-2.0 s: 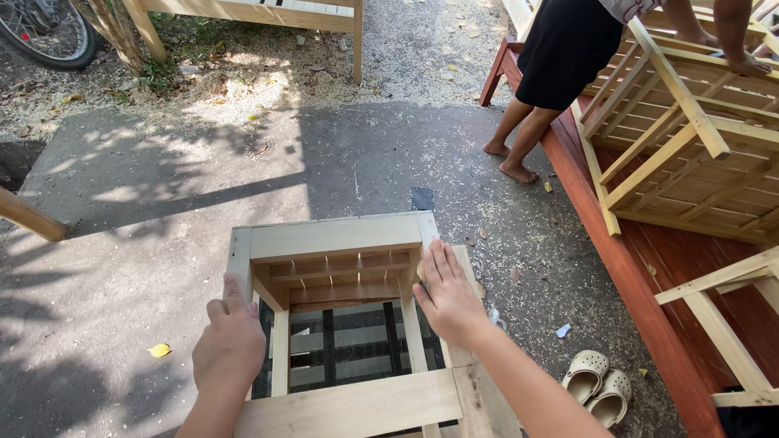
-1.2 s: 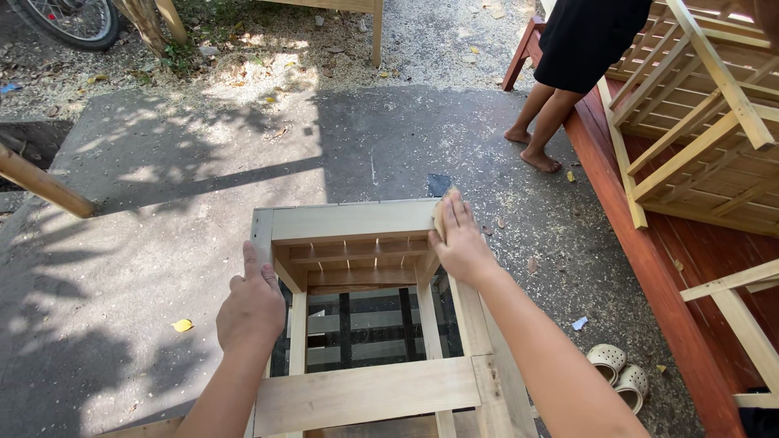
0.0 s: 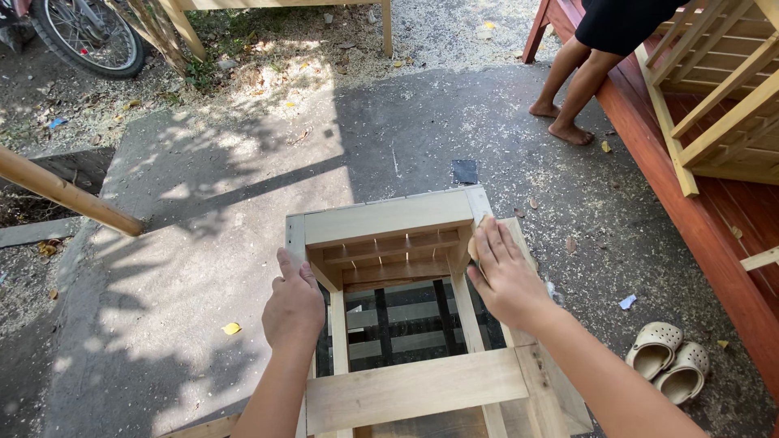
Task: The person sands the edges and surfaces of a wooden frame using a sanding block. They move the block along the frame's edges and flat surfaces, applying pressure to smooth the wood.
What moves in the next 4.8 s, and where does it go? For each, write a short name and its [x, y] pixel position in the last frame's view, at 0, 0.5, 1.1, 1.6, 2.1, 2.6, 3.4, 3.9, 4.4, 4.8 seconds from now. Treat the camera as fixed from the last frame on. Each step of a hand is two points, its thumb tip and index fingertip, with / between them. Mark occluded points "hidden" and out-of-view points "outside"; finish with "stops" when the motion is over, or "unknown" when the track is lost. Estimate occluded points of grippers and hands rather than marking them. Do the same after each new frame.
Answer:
gray and tan sandpaper sheet: [486, 242] [505, 291] [485, 266] [466, 193] [477, 244] [502, 308] [489, 284] [492, 274] [471, 191] [505, 298]
right hand: [470, 269]/[481, 228] [495, 330]/[496, 281] [470, 295]/[478, 250] [450, 207]/[467, 177] [461, 265]/[473, 223] [483, 345]/[488, 294] [480, 317]/[485, 270] [477, 306]/[483, 260] [451, 206]/[467, 176] [495, 333]/[500, 283]

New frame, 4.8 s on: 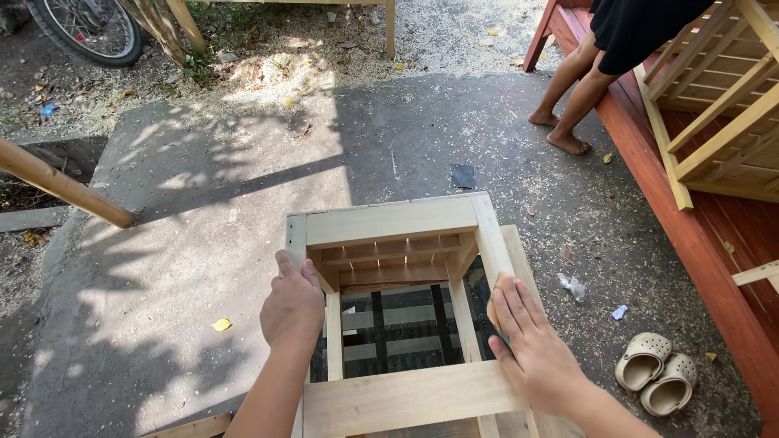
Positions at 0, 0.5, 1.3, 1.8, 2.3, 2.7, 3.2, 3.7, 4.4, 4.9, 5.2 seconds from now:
gray and tan sandpaper sheet: [505, 303] [492, 250] [505, 293] [475, 195] [477, 241] [486, 265] [469, 186] [483, 253] [483, 252] [487, 279] [478, 224]
right hand: [494, 338]/[500, 288] [473, 274]/[481, 234] [490, 330]/[492, 281] [458, 206]/[473, 178] [464, 263]/[474, 224] [475, 300]/[481, 257] [447, 194]/[462, 169] [466, 277]/[478, 236] [469, 274]/[480, 234] [476, 313]/[480, 267] [458, 239]/[471, 203]

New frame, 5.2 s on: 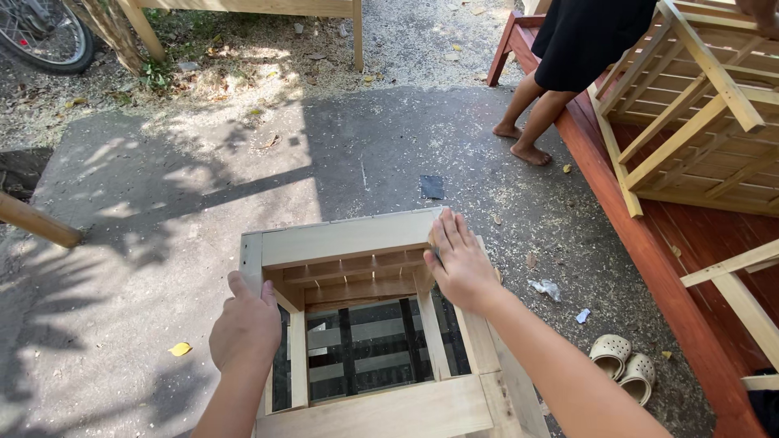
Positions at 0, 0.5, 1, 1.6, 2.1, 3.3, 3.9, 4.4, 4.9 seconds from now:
gray and tan sandpaper sheet: [447, 237] [471, 319] [460, 283] [445, 212] [449, 237] [475, 338] [452, 255] [428, 318] [361, 316]
left hand: [266, 284]/[229, 275] [267, 285]/[232, 276] [268, 283]/[233, 277] [268, 283]/[232, 276] [269, 285]/[234, 277] [266, 283]/[231, 280] [266, 280]/[232, 277] [383, 299]/[371, 261] [359, 303]/[341, 292]
right hand: [427, 252]/[440, 216] [454, 360]/[455, 309] [443, 311]/[448, 267] [426, 227]/[439, 196] [434, 254]/[446, 216] [461, 380]/[464, 327] [435, 276]/[446, 236] [462, 272]/[435, 273] [482, 241]/[470, 230]

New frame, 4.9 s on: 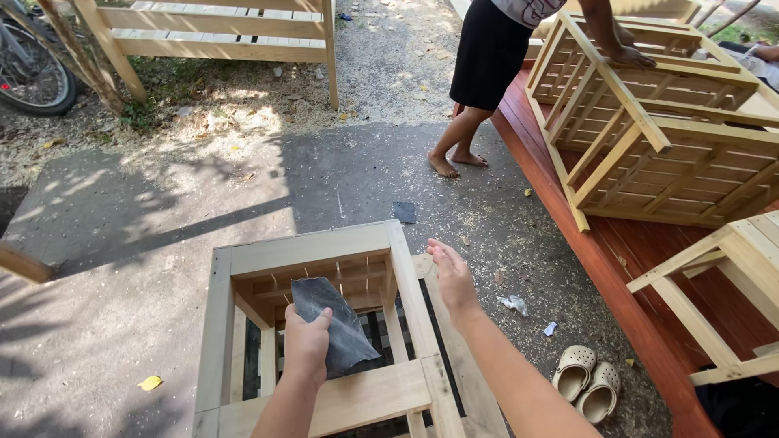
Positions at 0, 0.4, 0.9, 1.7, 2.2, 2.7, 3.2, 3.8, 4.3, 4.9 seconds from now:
gray and tan sandpaper sheet: [331, 324] [375, 288] [378, 287] [386, 286] [382, 290] [383, 312] [386, 310] [378, 309] [378, 312] [384, 313]
left hand: [329, 311]/[313, 302] [382, 280]/[404, 287] [384, 287]/[411, 289] [392, 289]/[415, 294] [387, 291]/[412, 294] [389, 313]/[410, 322] [391, 318]/[407, 322] [385, 308]/[412, 320] [385, 318]/[408, 330] [389, 310]/[400, 315]
right hand: [438, 249]/[429, 241] [395, 276]/[401, 261] [402, 281]/[407, 260] [408, 280]/[413, 258] [405, 279]/[409, 259] [403, 275]/[406, 255] [404, 279]/[406, 261] [403, 275]/[405, 257] stops

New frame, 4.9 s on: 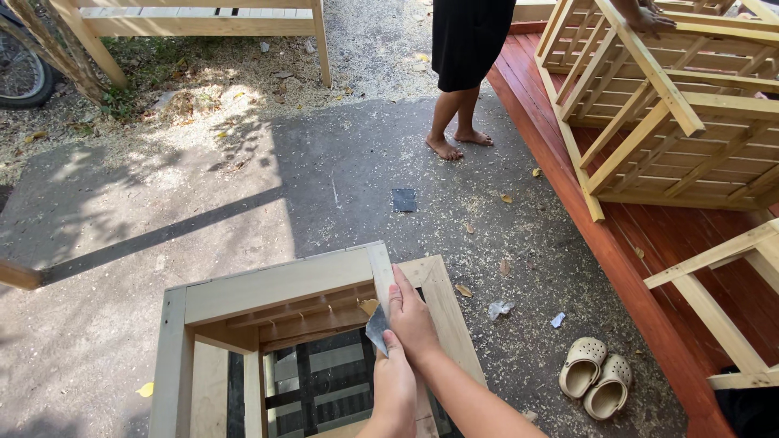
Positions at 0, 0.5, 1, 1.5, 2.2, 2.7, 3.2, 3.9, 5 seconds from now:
gray and tan sandpaper sheet: [379, 328] [367, 312] [365, 313] [371, 329] [367, 327] [363, 318] [366, 323] [363, 309] [377, 336]
left hand: [382, 328]/[397, 328] [374, 312]/[397, 319] [373, 316]/[403, 320] [376, 325]/[401, 329] [373, 327]/[401, 333] [372, 327]/[398, 330] [373, 322]/[397, 322] [375, 316]/[400, 319] [387, 337]/[396, 334]

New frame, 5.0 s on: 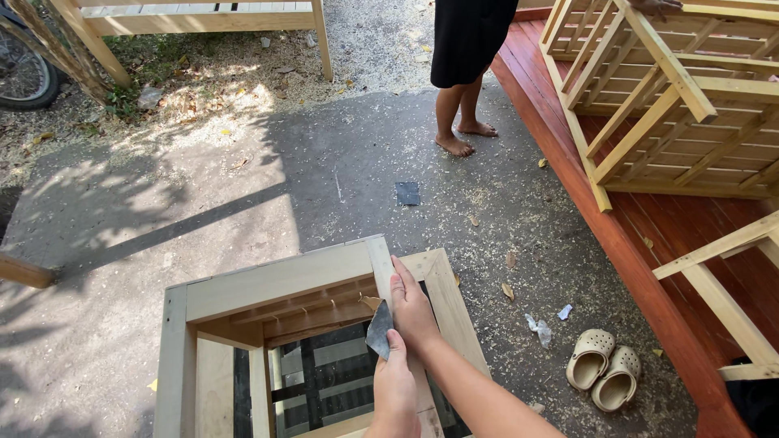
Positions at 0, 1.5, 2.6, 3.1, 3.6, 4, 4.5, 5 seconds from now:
gray and tan sandpaper sheet: [381, 330] [314, 306] [269, 335] [247, 361] [280, 347] [273, 344] [254, 337] [262, 335]
left hand: [391, 331]/[401, 327] [205, 333]/[197, 311] [235, 331]/[226, 308] [232, 328]/[227, 307] [236, 328]/[231, 308] [236, 325]/[230, 307] [236, 324]/[220, 300] [237, 322]/[222, 301]
right hand: [395, 276]/[394, 258] [303, 295]/[307, 296] [251, 342]/[247, 341] [229, 304]/[237, 344] [285, 387]/[277, 367] [267, 402]/[261, 360] [244, 401]/[246, 343] [249, 398]/[242, 351]

